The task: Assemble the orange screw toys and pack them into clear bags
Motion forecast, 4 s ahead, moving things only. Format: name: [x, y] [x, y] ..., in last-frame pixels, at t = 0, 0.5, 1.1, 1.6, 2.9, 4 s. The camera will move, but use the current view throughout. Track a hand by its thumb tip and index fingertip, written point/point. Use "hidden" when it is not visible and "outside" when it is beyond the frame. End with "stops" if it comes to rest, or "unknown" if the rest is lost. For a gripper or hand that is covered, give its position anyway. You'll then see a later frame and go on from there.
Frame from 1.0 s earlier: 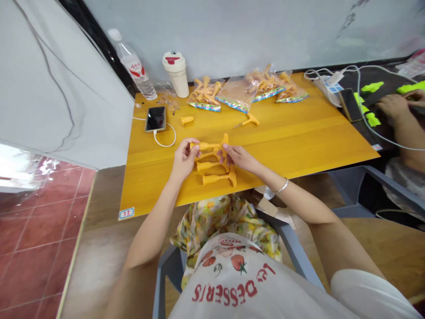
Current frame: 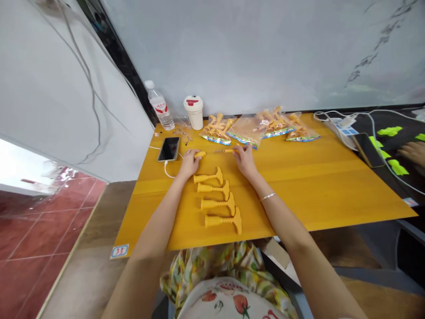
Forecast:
orange screw toy T-handle: [231, 151] [228, 152] [225, 160] [224, 161] [223, 162] [216, 154]
orange screw toy cap: [200, 154] [204, 156] stops
left hand: [200, 156]/[201, 153] [206, 161]/[206, 155] [210, 163]/[212, 158] stops
right hand: [234, 150]/[232, 147] [232, 154]/[228, 151] [223, 159]/[226, 166] [225, 177]/[224, 150] [228, 152]/[226, 171] [229, 159]/[229, 154]

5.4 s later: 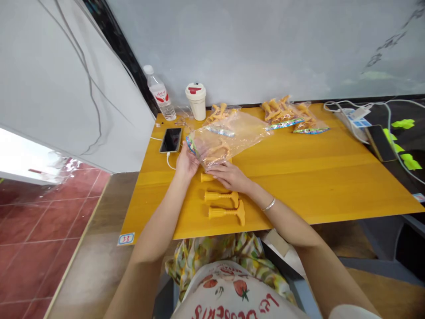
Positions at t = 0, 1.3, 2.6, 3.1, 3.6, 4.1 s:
orange screw toy: [227, 213] [227, 213] [227, 202] [222, 215] [200, 220] hidden
clear bag with colorful header: [226, 139] [170, 207] [158, 216] [160, 214] [178, 210] [181, 225]
left hand: [186, 140]/[198, 139] [140, 201]/[128, 193] [197, 217]/[199, 214] [185, 219]/[186, 220] [205, 229]/[210, 226] [208, 231]/[214, 229]
right hand: [214, 177]/[204, 174] [237, 186]/[228, 181] [243, 219]/[236, 212] [241, 217]/[236, 216] [212, 213]/[208, 216] unknown

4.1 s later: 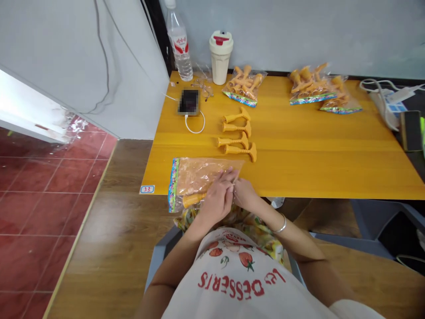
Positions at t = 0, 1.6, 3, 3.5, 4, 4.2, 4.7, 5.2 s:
orange screw toy: [241, 151] [271, 183] [208, 174] [209, 176] [212, 161] stops
orange screw toy: [234, 141] [234, 141] [234, 141] [234, 141] [234, 141] [234, 141] [234, 143] [270, 156]
clear bag with colorful header: [203, 182] [199, 166] [211, 174] [214, 175] stops
left hand: [230, 189]/[236, 187] [228, 179]/[230, 176] [243, 204]/[246, 196] [222, 192]/[214, 182] [218, 188]/[215, 188] [213, 187]/[212, 179] [226, 186]/[220, 169] [262, 194]/[251, 169]

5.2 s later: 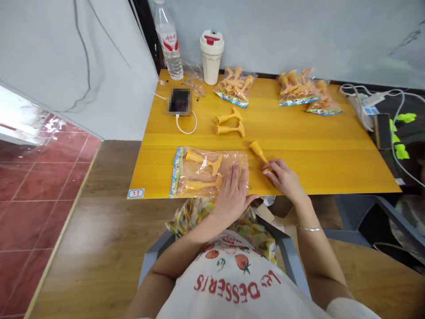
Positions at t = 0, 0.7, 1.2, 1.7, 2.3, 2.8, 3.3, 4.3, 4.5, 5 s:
orange screw toy: [261, 155] [254, 182] hidden hidden hidden [191, 161] [191, 161] hidden hidden hidden
orange screw toy: [230, 129] [230, 129] [230, 129] [230, 129] [225, 129] [263, 146] [270, 168] [209, 159] [211, 149] [211, 149]
clear bag with colorful header: [209, 174] [206, 172] [208, 176] [211, 178] [206, 170] [206, 170] [200, 168] [210, 166] [212, 166] [214, 163]
left hand: [254, 193]/[243, 168] [238, 181]/[241, 175] [244, 192]/[252, 192] [232, 180]/[223, 159] [227, 169]/[218, 151] [235, 170]/[223, 148] [228, 170]/[232, 160] [242, 183]/[244, 171] [225, 173]/[223, 158] [226, 173]/[223, 156]
right hand: [265, 170]/[262, 168] [272, 172]/[260, 182] unknown

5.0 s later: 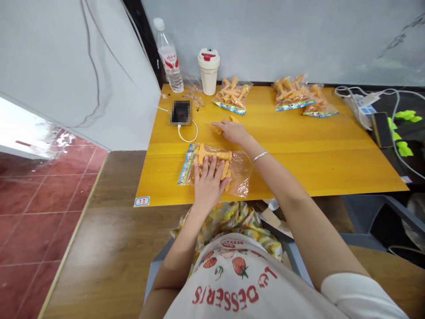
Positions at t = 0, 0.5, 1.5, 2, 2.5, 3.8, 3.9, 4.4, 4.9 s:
orange screw toy T-handle: [230, 124] [273, 161] [224, 178] hidden hidden hidden hidden hidden hidden
orange screw toy cap: [218, 129] [296, 157] hidden hidden hidden hidden hidden hidden hidden
clear bag with colorful header: [215, 169] [211, 169] [222, 176] [223, 179] [225, 182] [232, 159] stops
left hand: [227, 178]/[223, 162] [248, 184]/[247, 174] [255, 190]/[258, 193] [236, 170]/[232, 156] [240, 173]/[229, 170] [221, 188]/[224, 187] [220, 184]/[222, 185] [214, 174]/[212, 176] [226, 187]/[236, 183]
right hand: [224, 130]/[214, 124] [288, 156]/[295, 148] [239, 186]/[232, 178] [249, 200]/[240, 198] [239, 208]/[234, 205] [257, 186]/[250, 185] [257, 184]/[250, 184] [251, 175]/[248, 176] [245, 176]/[249, 173]

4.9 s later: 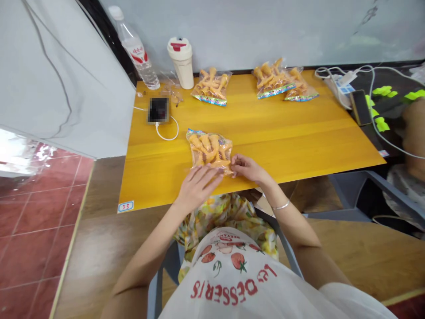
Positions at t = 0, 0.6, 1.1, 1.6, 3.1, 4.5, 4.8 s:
clear bag with colorful header: [211, 152] [222, 155] [245, 126] [255, 80] [249, 74] stops
clear bag of orange toys: [211, 86] [211, 86] [211, 86] [211, 86] [212, 130] [213, 134] [214, 136]
left hand: [210, 181]/[219, 176] [212, 166]/[227, 159] [210, 113]/[219, 128] [223, 127]/[227, 138] [189, 115]/[182, 112] [197, 125]/[189, 116] [201, 124]/[196, 119]
right hand: [229, 168]/[233, 165] [229, 179]/[228, 159] [254, 111]/[256, 120] [265, 54]/[263, 70] [242, 104]/[240, 108] [229, 132]/[227, 116] [229, 129]/[230, 116]

